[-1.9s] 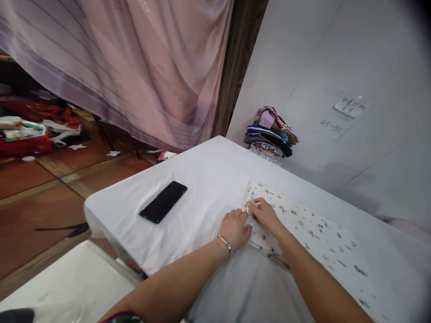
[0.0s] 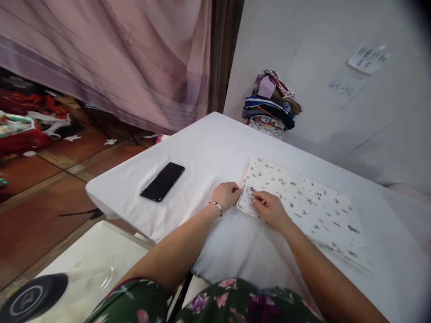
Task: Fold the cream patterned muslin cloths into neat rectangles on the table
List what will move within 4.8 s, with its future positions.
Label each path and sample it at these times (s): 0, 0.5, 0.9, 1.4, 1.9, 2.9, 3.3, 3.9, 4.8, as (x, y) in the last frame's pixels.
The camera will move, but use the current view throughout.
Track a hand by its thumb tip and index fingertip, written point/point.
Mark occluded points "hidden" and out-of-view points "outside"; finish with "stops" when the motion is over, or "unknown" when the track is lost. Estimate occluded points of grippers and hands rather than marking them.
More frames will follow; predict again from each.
cream patterned muslin cloth: (300, 205) (303, 204) (304, 203) (302, 202) (302, 202) (292, 195) (292, 197) (293, 199) (300, 200)
left hand: (242, 190)/(239, 194) (243, 192)/(240, 197) (243, 198)/(236, 202) (239, 198)/(235, 203) (238, 192)/(234, 201) (243, 194)/(234, 200) (243, 194)/(235, 198) (251, 186)/(239, 175) (254, 187)/(246, 190)
right hand: (254, 200)/(250, 197) (247, 211)/(243, 206) (248, 206)/(243, 207) (243, 211)/(241, 210) (248, 206)/(244, 205) (291, 229)/(295, 209) (348, 238)/(347, 226) (350, 236)/(354, 235) (361, 238)/(354, 239)

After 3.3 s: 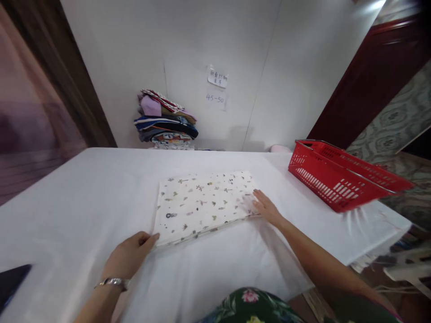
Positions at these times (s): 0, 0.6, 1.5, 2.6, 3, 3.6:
cream patterned muslin cloth: (209, 201) (214, 200) (217, 198) (212, 211) stops
left hand: (157, 234)/(152, 246) (165, 218)/(150, 214) (168, 217)/(163, 226) (167, 182)/(162, 190) (166, 183)/(161, 190) (164, 186)/(158, 190)
right hand: (254, 203)/(252, 194) (259, 199)/(262, 196) (260, 197)/(261, 199) (246, 176)/(249, 176) stops

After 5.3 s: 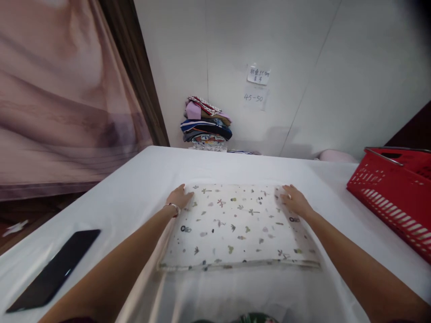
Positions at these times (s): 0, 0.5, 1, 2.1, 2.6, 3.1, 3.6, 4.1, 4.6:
cream patterned muslin cloth: (236, 220) (236, 220) (233, 220) (238, 227) (240, 226) (228, 224) (231, 223) (231, 222) (214, 204)
left hand: (193, 193)/(186, 186) (196, 192)/(191, 195) (188, 192)/(185, 195) unknown
right hand: (281, 196)/(280, 188) (230, 195)/(229, 182) (232, 194)/(233, 184) (174, 285)/(176, 249) (189, 263)/(180, 250) (261, 227)/(260, 213) (280, 206)/(287, 205) (278, 196)/(280, 192) (250, 175)/(254, 174)

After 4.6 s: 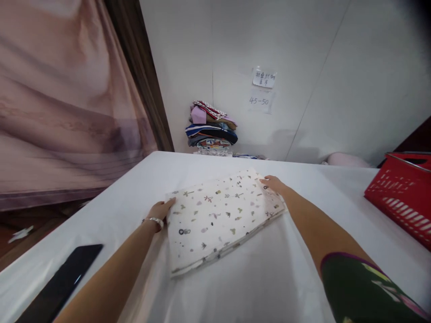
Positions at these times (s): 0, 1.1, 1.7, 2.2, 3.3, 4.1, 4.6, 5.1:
cream patterned muslin cloth: (222, 214) (248, 236) (251, 238) (255, 253) (245, 240) (247, 244) (258, 215) (267, 205)
left hand: (177, 198)/(173, 206) (221, 280)/(222, 278) (190, 243)/(195, 239) unknown
right hand: (260, 182)/(264, 180) (302, 204)/(304, 195) outside/(233, 322) outside/(241, 316) outside/(237, 318) outside/(243, 307) (304, 224)/(297, 202) (317, 206)/(309, 188)

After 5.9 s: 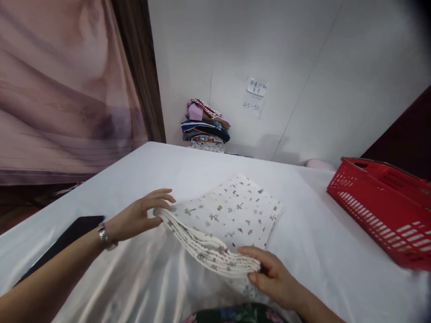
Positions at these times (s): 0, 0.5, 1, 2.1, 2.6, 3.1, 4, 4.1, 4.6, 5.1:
cream patterned muslin cloth: (226, 220) (252, 206) (248, 209) (226, 233) (221, 238) (218, 247) (229, 153) (229, 148) (234, 193) (231, 220)
left hand: (165, 218)/(174, 213) (232, 165)/(230, 164) (240, 169)/(237, 170) (159, 235)/(164, 225) (154, 242)/(164, 232) (170, 234)/(166, 236) unknown
right hand: (252, 278)/(239, 252) (293, 207)/(286, 195) (285, 196)/(281, 191) (237, 312)/(216, 262) (228, 275)/(210, 247) (236, 185)/(229, 181) (286, 138)/(286, 136) (288, 138)/(287, 136) (287, 214)/(280, 214) (306, 260)/(291, 252)

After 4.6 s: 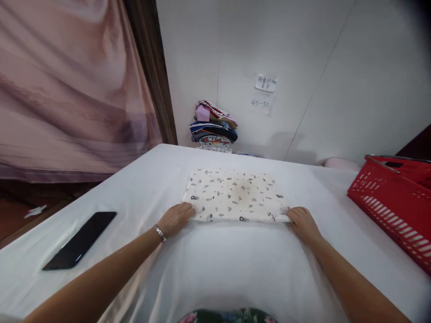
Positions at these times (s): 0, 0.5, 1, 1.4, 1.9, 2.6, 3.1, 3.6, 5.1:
cream patterned muslin cloth: (236, 194) (233, 222) (236, 224) (228, 226) (224, 226) (225, 227) (229, 228) (233, 228) (233, 225)
right hand: (294, 219)/(286, 218) (314, 271)/(297, 261) (271, 249)/(265, 228) (261, 205)/(259, 197) (254, 190)/(252, 190) (255, 193)/(251, 192) (260, 189)/(260, 191) (271, 197)/(270, 197) (270, 183)/(271, 178)

